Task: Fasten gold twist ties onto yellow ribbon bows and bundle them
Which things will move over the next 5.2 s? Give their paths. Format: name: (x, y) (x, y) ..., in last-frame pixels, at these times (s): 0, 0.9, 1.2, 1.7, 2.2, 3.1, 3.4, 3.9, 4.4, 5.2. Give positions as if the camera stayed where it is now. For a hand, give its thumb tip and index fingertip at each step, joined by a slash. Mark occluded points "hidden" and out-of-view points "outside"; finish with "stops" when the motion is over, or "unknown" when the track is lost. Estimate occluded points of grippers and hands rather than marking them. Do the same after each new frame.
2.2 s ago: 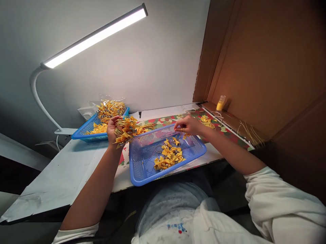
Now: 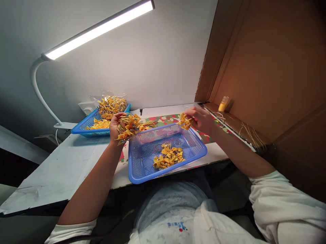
large bundle of yellow ribbon bows: (128, 127) (128, 127) (135, 137) (153, 141) (152, 142) (148, 142) (145, 134) (133, 132) (135, 136) (137, 136)
small bunch of yellow bows: (185, 122) (182, 148) (172, 128) hidden hidden hidden hidden hidden hidden hidden
small bunch of yellow bows: hidden hidden hidden hidden hidden hidden hidden (167, 149) (170, 145) (179, 132)
left hand: (125, 114)/(123, 116) (127, 113)/(123, 114) (141, 129)/(141, 125) (158, 136)/(158, 128) (145, 133)/(154, 129) (156, 134)/(155, 122) (147, 128)/(145, 122) (132, 121)/(128, 113) (140, 127)/(139, 119) (144, 130)/(143, 123)
right hand: (187, 117)/(182, 117) (177, 142)/(176, 142) (176, 125)/(177, 126) (156, 130)/(162, 131) (155, 131)/(159, 132) (156, 132)/(155, 126) (158, 133)/(154, 128) (169, 146)/(167, 145) (173, 135)/(171, 135) (177, 128)/(170, 128)

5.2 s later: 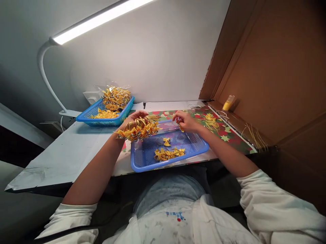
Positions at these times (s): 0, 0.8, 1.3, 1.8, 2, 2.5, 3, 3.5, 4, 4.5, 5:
small bunch of yellow bows: (181, 127) (169, 143) (169, 143) (170, 141) (168, 141) (165, 125) (189, 142) (192, 152) (180, 146) (174, 126) (177, 123)
right hand: (180, 124)/(173, 123) (162, 138)/(160, 141) (161, 137)/(160, 139) (163, 136)/(161, 133) (164, 133)/(162, 132) (161, 116)/(159, 117) (182, 157)/(174, 150) (183, 160)/(170, 152) (175, 142)/(176, 141) (171, 120)/(171, 120) (168, 117)/(173, 117)

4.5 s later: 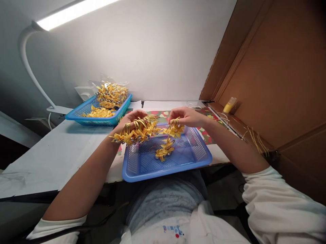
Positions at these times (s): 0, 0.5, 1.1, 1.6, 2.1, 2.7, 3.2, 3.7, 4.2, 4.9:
large bundle of yellow ribbon bows: (138, 131) (137, 131) (135, 130) (142, 133) (142, 131) (144, 131) (140, 123) (133, 120) (134, 120) (136, 122)
small bunch of yellow bows: (175, 129) (179, 126) (170, 124) hidden hidden hidden hidden hidden hidden hidden
left hand: (147, 122)/(145, 117) (146, 122)/(145, 117) (142, 123)/(143, 114) (147, 128)/(145, 113) (148, 125)/(143, 114) (151, 123)/(147, 120) (143, 116)/(138, 115) (130, 108)/(130, 109) (132, 110)/(129, 109) (135, 112)/(133, 111)
right hand: (172, 123)/(172, 123) (169, 120)/(174, 120) (165, 118)/(167, 118) (148, 118)/(151, 119) (144, 118)/(146, 122) (147, 125)/(146, 122) (163, 126)/(159, 116) (172, 135)/(169, 138) (169, 149)/(170, 146) (168, 148)/(170, 142)

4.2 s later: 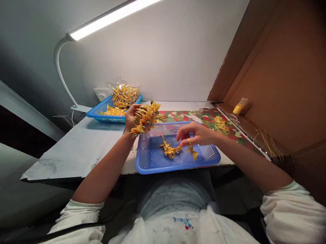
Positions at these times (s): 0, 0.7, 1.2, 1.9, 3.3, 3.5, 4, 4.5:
large bundle of yellow ribbon bows: (146, 118) (147, 120) (147, 119) (150, 122) stops
small bunch of yellow bows: (171, 150) (171, 149) (169, 147) (167, 147) (185, 132) (186, 136) (202, 147) (192, 127)
left hand: (144, 109)/(141, 108) (147, 111)/(145, 109) (147, 111)/(144, 109) (153, 115)/(150, 113) (153, 115)/(150, 112) (153, 115)/(150, 112) (156, 118)/(154, 115) (156, 118)/(153, 115)
right hand: (178, 146)/(178, 143) (176, 146)/(178, 141) (171, 134)/(173, 134) (168, 140)/(169, 136) (179, 117)/(179, 119) (176, 122)/(178, 124) (191, 150)/(188, 142) (190, 112)/(190, 114)

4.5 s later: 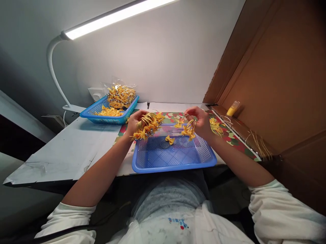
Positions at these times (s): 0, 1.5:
large bundle of yellow ribbon bows: (148, 125) (159, 142)
small bunch of yellow bows: (187, 128) (172, 125)
left hand: (152, 119)/(150, 116) (165, 132)/(165, 135)
right hand: (185, 114)/(186, 115) (167, 116)/(170, 118)

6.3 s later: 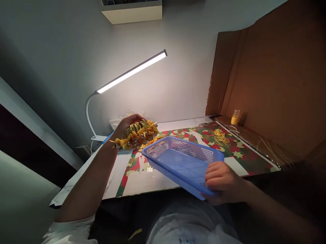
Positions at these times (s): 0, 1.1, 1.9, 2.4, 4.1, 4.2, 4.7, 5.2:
periwinkle blue plastic basket: (183, 165) (175, 175) (177, 175) (176, 175) (173, 174) stops
gold twist tie: hidden hidden hidden hidden (194, 114) (189, 112) (174, 165) hidden
right hand: (203, 194)/(219, 195) (206, 224)/(213, 198) (218, 191)/(204, 185) (217, 190)/(205, 185) (192, 109)/(192, 109) (189, 104)/(190, 104) (179, 170)/(181, 176) (179, 154)/(179, 161)

